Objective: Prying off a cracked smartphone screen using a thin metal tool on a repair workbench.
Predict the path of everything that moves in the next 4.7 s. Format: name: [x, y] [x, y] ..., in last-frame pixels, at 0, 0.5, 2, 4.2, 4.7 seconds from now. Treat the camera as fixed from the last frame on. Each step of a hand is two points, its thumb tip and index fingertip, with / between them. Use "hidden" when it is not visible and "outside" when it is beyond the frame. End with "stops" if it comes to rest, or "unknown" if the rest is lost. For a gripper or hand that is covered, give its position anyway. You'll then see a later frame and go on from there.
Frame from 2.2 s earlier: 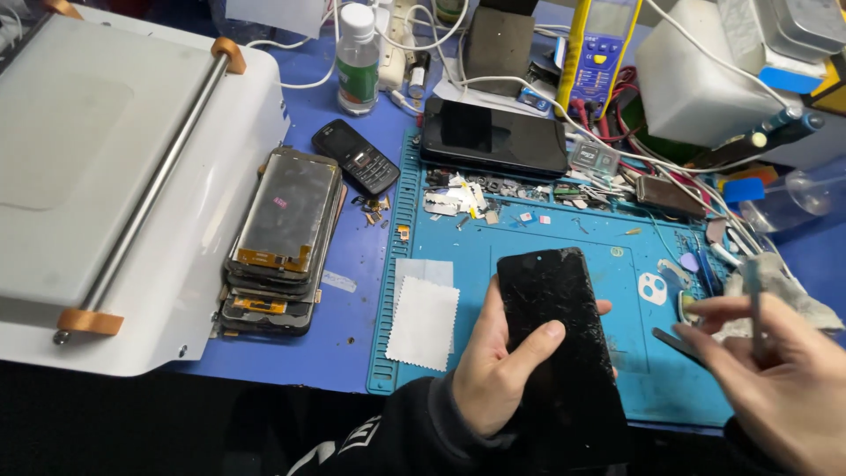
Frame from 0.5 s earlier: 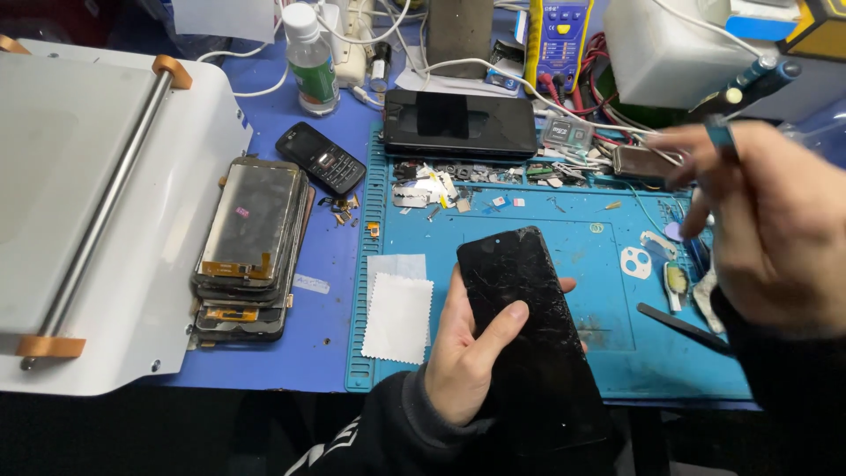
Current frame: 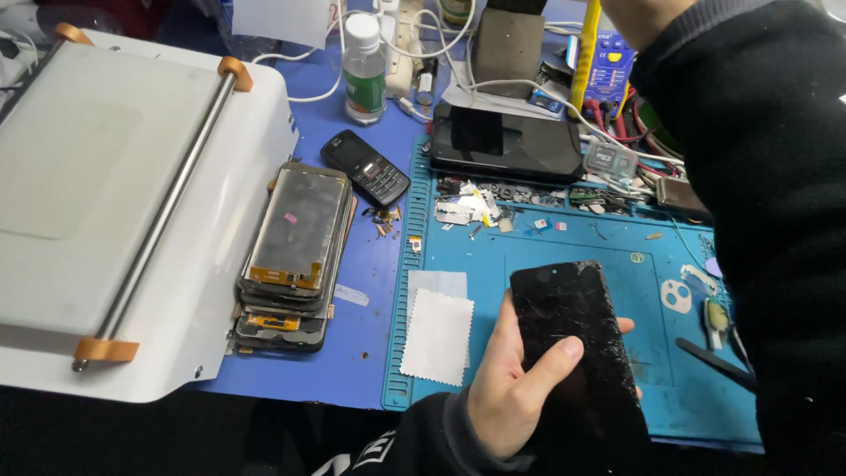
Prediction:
cracked black smartphone: [579, 368] [576, 361] [577, 357] [582, 368] [591, 389]

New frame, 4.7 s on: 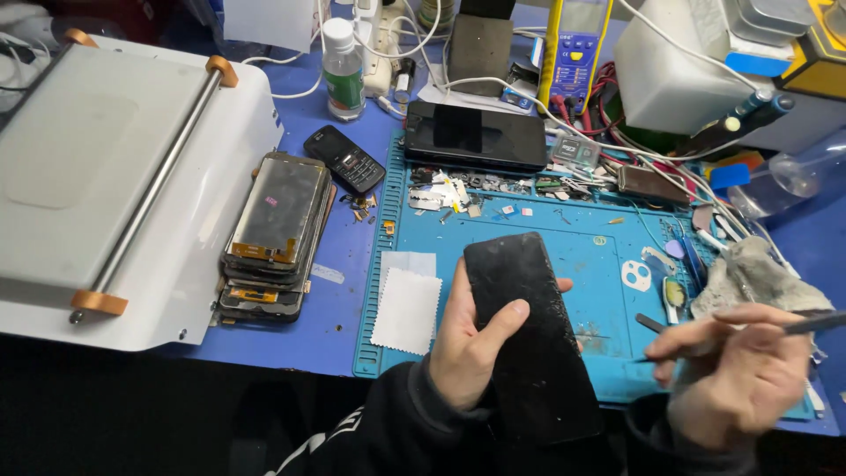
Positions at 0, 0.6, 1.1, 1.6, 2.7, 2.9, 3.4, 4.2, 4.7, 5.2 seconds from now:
thin metal scalpel: [753, 336] [698, 328] [693, 325] [664, 323] [649, 313] [647, 311] [640, 314] [638, 311] [644, 313] [644, 314]
left hand: [525, 308]/[518, 253] [531, 316]/[519, 260] [535, 323]/[516, 261] [528, 321]/[516, 269] [545, 322]/[532, 278] [543, 326]/[531, 279] [545, 326]/[530, 281] [546, 328]/[529, 276] [546, 323]/[533, 276] [545, 321]/[538, 277]
right hand: [777, 329]/[750, 320] [658, 316]/[662, 306] [657, 318]/[652, 315] [632, 318]/[657, 316] [628, 294]/[640, 301] [620, 295]/[641, 301] [620, 298]/[639, 304] [617, 298]/[631, 305] [614, 298]/[631, 303] [610, 305]/[627, 312]

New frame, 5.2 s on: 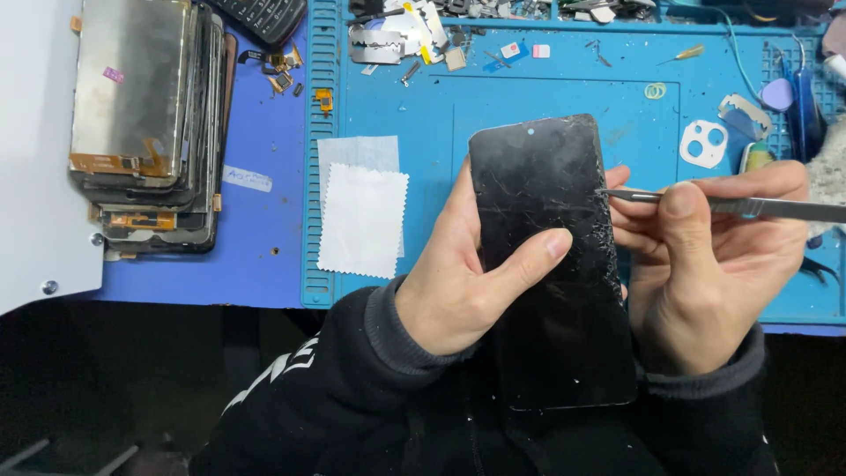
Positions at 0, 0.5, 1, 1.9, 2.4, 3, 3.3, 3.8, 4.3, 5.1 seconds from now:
thin metal scalpel: [734, 205] [733, 212] [734, 217] [732, 221] [730, 227] [776, 218] [766, 203] [737, 203] [739, 193] [730, 201]
left hand: [565, 237]/[565, 153] [564, 242]/[561, 158] [562, 248]/[558, 160] [564, 246]/[555, 158] [562, 247]/[553, 158] [565, 257]/[547, 154] [566, 252]/[552, 161] stops
right hand: [679, 189]/[704, 195] [679, 194]/[701, 201] [676, 202]/[702, 204] [684, 207]/[716, 209] [679, 202]/[720, 207] outside/[797, 194] [762, 184]/[758, 190] [731, 193]/[722, 182] [717, 190]/[746, 182] [702, 183]/[729, 182]

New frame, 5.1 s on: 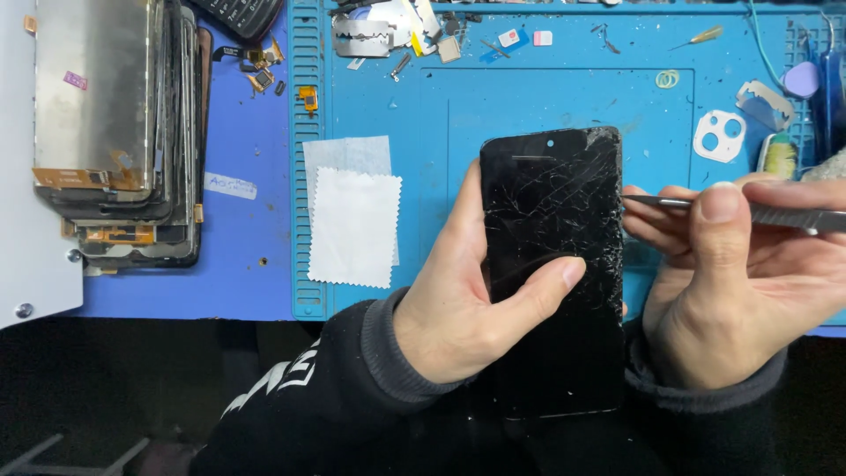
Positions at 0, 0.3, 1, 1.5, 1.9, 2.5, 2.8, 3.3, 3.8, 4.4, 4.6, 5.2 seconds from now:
thin metal scalpel: [751, 213] [750, 214] [749, 210] [750, 217] [742, 223] [743, 230] [742, 227] [736, 235] [760, 230] [743, 225] [743, 223] [743, 211]
right hand: [721, 193]/[750, 191] [715, 191]/[728, 193] [705, 188]/[732, 188] [711, 195]/[719, 195] [699, 196]/[686, 201] [708, 215]/[711, 208] [699, 197]/[674, 206] [701, 211]/[695, 224] [725, 207]/[721, 207] [706, 199]/[730, 205] [706, 199]/[737, 207] [691, 196]/[723, 211]

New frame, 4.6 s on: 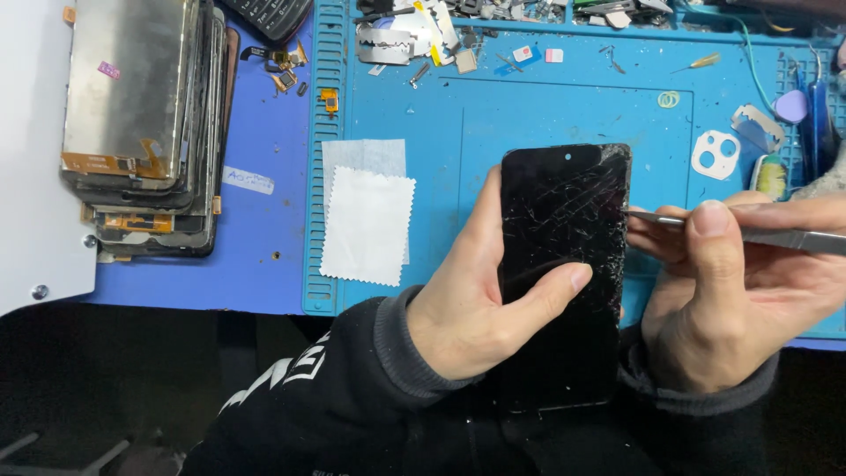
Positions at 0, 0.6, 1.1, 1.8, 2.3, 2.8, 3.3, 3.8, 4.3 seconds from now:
cracked black smartphone: [563, 278] [563, 291] [567, 299] [562, 270] [561, 271] [565, 287] stops
thin metal scalpel: [747, 233] [747, 221] [737, 234] [749, 233] [748, 225] [753, 226] [748, 226] [765, 229] [751, 234]
left hand: [584, 276]/[562, 169] [581, 266]/[574, 178] [582, 270]/[577, 178] [583, 263]/[563, 173] [583, 268]/[562, 173] [584, 266]/[573, 176] [582, 273]/[576, 178] [581, 265]/[564, 171] [583, 269]/[565, 166]
right hand: [711, 209]/[740, 217] [697, 206]/[726, 221] [701, 221]/[712, 232] [708, 207]/[705, 216] [704, 207]/[736, 215] [698, 207]/[727, 219] [704, 209]/[721, 212] [728, 213]/[742, 208] [707, 216]/[705, 222]

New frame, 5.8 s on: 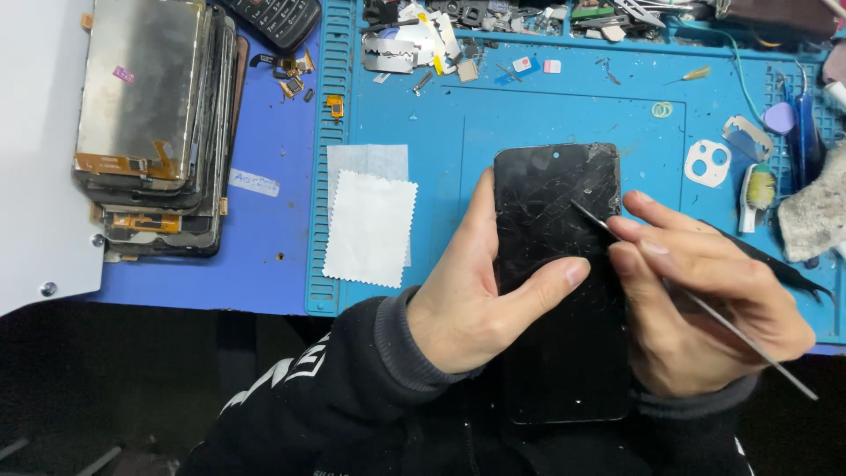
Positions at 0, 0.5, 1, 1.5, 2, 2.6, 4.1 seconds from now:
thin metal scalpel: [694, 299] [722, 292] [745, 279] [752, 244] [737, 255] [748, 263] [741, 265]
right hand: [634, 237]/[668, 254] [664, 224]/[697, 244] [689, 223]/[720, 237] [724, 241]/[734, 224] [705, 225]/[706, 228] [704, 227]/[677, 223] [692, 228]/[672, 237]

